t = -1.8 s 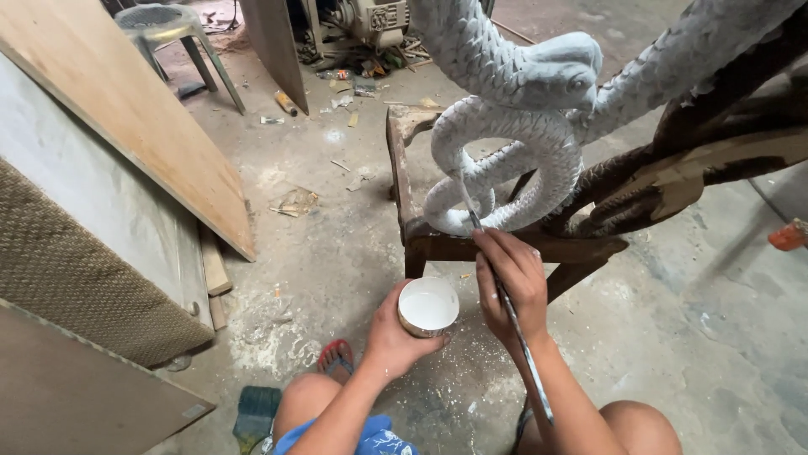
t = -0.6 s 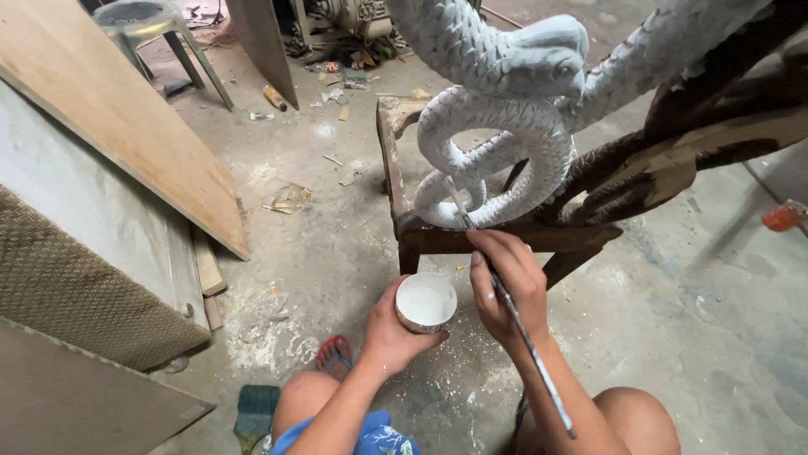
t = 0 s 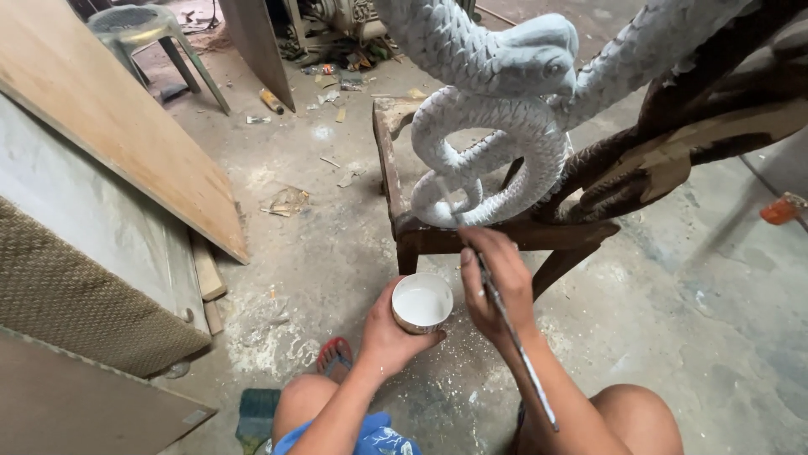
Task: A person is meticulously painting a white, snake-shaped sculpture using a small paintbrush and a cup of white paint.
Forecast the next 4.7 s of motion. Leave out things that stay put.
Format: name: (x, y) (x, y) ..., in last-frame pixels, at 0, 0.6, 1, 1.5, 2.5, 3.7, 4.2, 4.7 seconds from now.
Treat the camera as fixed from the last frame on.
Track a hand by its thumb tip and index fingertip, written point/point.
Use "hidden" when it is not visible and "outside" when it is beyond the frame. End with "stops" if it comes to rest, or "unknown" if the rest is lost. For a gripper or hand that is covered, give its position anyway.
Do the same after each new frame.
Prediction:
long thin paintbrush: (496, 301) (501, 301) (520, 307) (600, 314) (589, 276) (679, 290) (738, 213) (698, 201)
right hand: (467, 251)/(460, 233) (475, 254)/(467, 235) (483, 260)/(478, 239) (524, 287)/(517, 284) (528, 275)/(526, 290) (633, 247)/(619, 228) (728, 171)/(695, 158) (690, 163)/(666, 154)

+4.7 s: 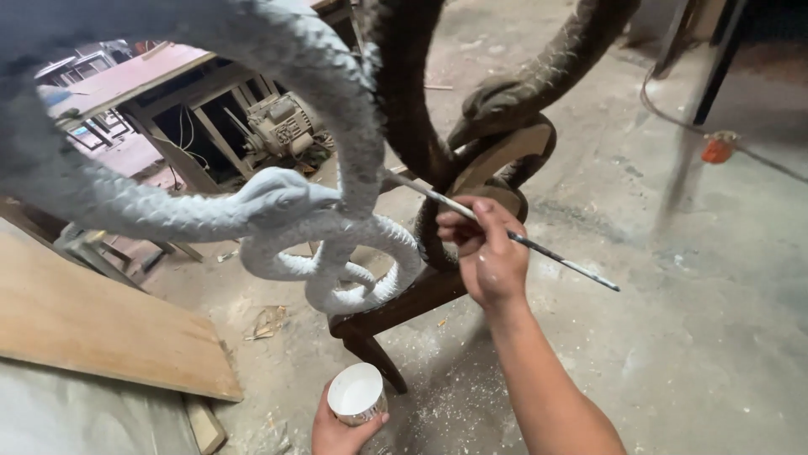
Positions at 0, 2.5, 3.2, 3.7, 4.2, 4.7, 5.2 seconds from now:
paper cup of white paint: (357, 396) (355, 399) (372, 405) (374, 405) (359, 403) (339, 404) (332, 399)
long thin paintbrush: (499, 230) (463, 378) (432, 320) (407, 353) (453, 302) (515, 255) (465, 248)
left hand: (386, 416)/(344, 378) (377, 425)/(340, 379) (390, 433)/(356, 381) (391, 433)/(359, 381) (381, 432)/(343, 383) (371, 424)/(331, 388) (362, 410)/(324, 397)
right hand: (478, 203)/(455, 204) (452, 381)/(452, 378) (381, 361)/(393, 371) (368, 389)/(371, 396) (417, 327)/(420, 336) (494, 249)/(481, 231) (466, 240)/(443, 218)

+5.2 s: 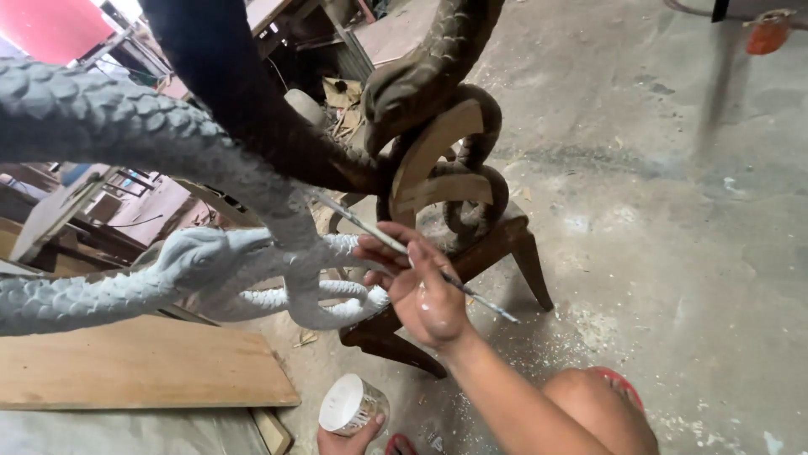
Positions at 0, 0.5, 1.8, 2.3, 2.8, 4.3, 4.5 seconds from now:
paper cup of white paint: (352, 406) (365, 403) (367, 410) (372, 405) (374, 404) (395, 415) (390, 416)
long thin paintbrush: (413, 254) (407, 252) (443, 243) (437, 236) (433, 234) (402, 366) (406, 352)
left hand: (382, 414)/(347, 404) (396, 411)/(359, 396) (399, 419)/(362, 402) (401, 416)/(364, 399) (405, 416)/(375, 396) (416, 439)/(375, 392) (411, 442)/(371, 396)
right hand: (411, 245)/(382, 227) (411, 246)/(378, 231) (423, 234)/(401, 228) (427, 230)/(404, 223) (427, 225)/(405, 222) (366, 406)/(377, 408) (368, 397)/(376, 400)

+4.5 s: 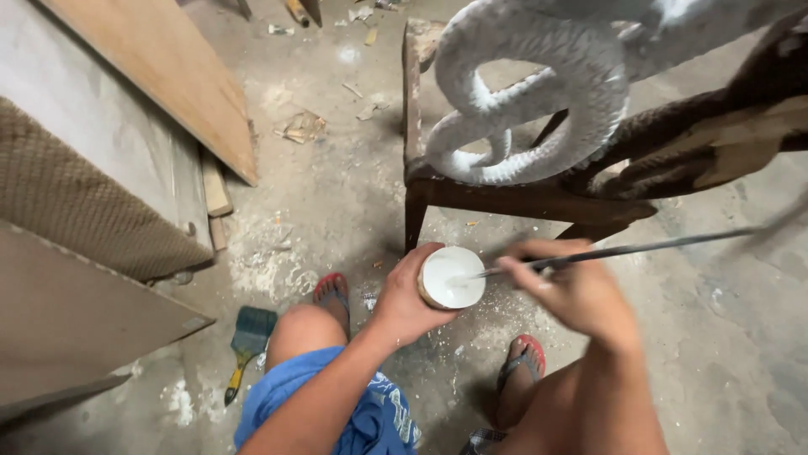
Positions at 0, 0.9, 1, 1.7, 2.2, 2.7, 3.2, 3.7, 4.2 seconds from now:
paper cup of white paint: (451, 279) (451, 275) (452, 270) (439, 266) (402, 248) (412, 245) (422, 246) stops
long thin paintbrush: (593, 255) (578, 252) (586, 243) (634, 228) (768, 199) (726, 182) (715, 190) (710, 189) (724, 196)
left hand: (457, 312)/(442, 250) (461, 301)/(438, 241) (460, 300)/(439, 240) (455, 296)/(430, 238) (426, 278)/(401, 241) (437, 273)/(414, 242) (447, 275)/(421, 240) (441, 276)/(412, 237) (444, 276)/(418, 240)
right hand: (502, 262)/(499, 268) (513, 249)/(516, 257) (530, 243)/(529, 250) (570, 227)/(567, 236) (776, 193)/(764, 168) (730, 158)/(707, 136) (706, 155)/(686, 143) (695, 160)/(689, 150) (706, 160)/(694, 146)

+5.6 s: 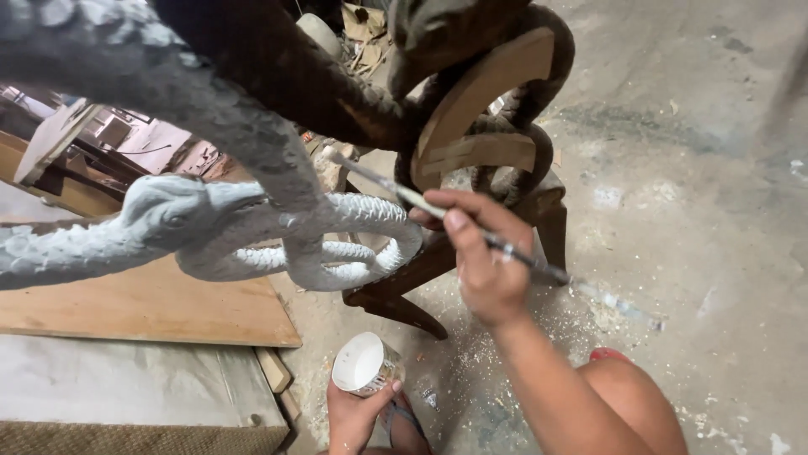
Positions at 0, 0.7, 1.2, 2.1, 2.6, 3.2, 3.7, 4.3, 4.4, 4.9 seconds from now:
paper cup of white paint: (366, 365) (370, 366) (341, 401) (367, 406) (358, 408) (369, 402) (375, 393) stops
long thin paintbrush: (487, 236) (495, 314) hidden (351, 383) (416, 358) (500, 329) (469, 261) (461, 263) (466, 267) (447, 270)
left hand: (397, 380)/(362, 355) (402, 384)/(363, 349) (361, 392)/(375, 352) (389, 434)/(345, 378) (380, 441)/(339, 379) (391, 429)/(346, 375) (404, 417)/(356, 367) stops
right hand: (449, 215)/(430, 203) (427, 273)/(408, 254) unknown

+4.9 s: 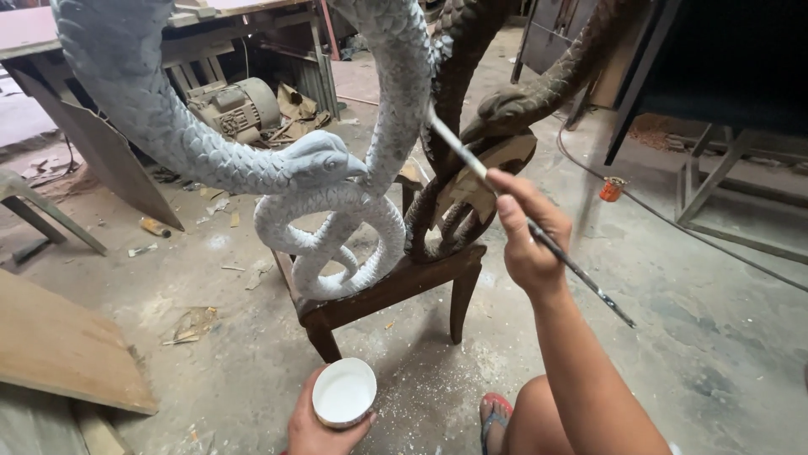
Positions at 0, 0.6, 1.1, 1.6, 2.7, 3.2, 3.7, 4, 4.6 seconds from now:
paper cup of white paint: (343, 394) (342, 395) (344, 394) (346, 396) (352, 397) (348, 399) (350, 399) (348, 401) (363, 401)
long thin paintbrush: (526, 217) (531, 209) (551, 208) (514, 230) (504, 242) (482, 319) (524, 306) (545, 349) (454, 330)
left hand: (373, 417)/(329, 371) (372, 418)/(329, 372) (373, 418)/(329, 371) (375, 418)/(330, 371) (378, 421)/(334, 372) (373, 426)/(331, 374) (376, 421)/(336, 373) (375, 424)/(332, 374) (384, 421)/(346, 374)
right hand: (501, 202)/(495, 176) (504, 188)/(497, 161) (517, 182)/(506, 158) (491, 215)/(479, 200) (486, 223)/(477, 205) (466, 321)/(434, 330) (406, 349)/(355, 372) (381, 298)/(359, 312) (382, 360)/(392, 367)

